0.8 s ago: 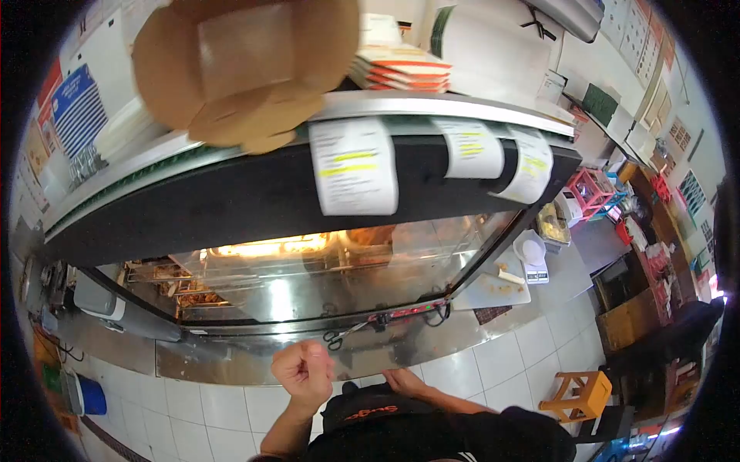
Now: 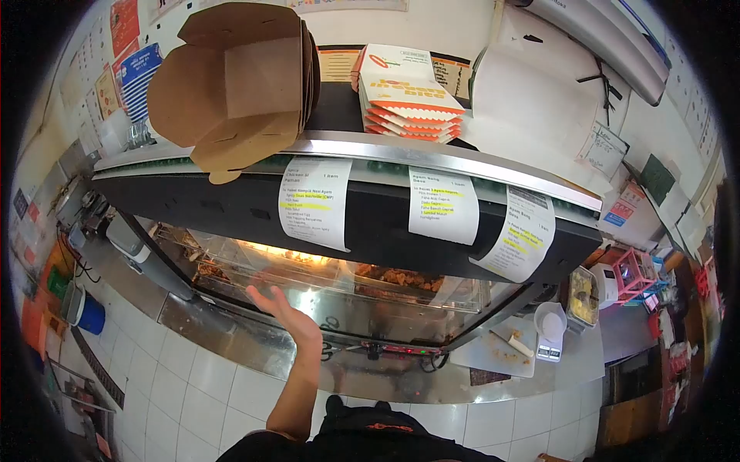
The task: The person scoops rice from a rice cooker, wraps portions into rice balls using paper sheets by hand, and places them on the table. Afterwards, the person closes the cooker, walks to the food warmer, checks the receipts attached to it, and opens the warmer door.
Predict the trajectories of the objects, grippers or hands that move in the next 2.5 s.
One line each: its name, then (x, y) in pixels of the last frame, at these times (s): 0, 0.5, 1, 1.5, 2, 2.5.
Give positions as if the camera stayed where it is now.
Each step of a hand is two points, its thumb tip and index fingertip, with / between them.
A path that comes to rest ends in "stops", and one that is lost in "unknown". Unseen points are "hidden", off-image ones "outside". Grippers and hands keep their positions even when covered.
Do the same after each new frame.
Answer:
left hand: (271, 289)/(252, 285) (263, 280)/(242, 281) (248, 276)/(229, 277) (233, 272)/(217, 274) (230, 275)/(221, 260) (384, 225)/(341, 166)
right hand: (420, 419)/(415, 421) (414, 426)/(413, 427) (414, 440)/(416, 440) (416, 424)/(417, 422) (425, 414)/(425, 428) (407, 402)/(407, 401)

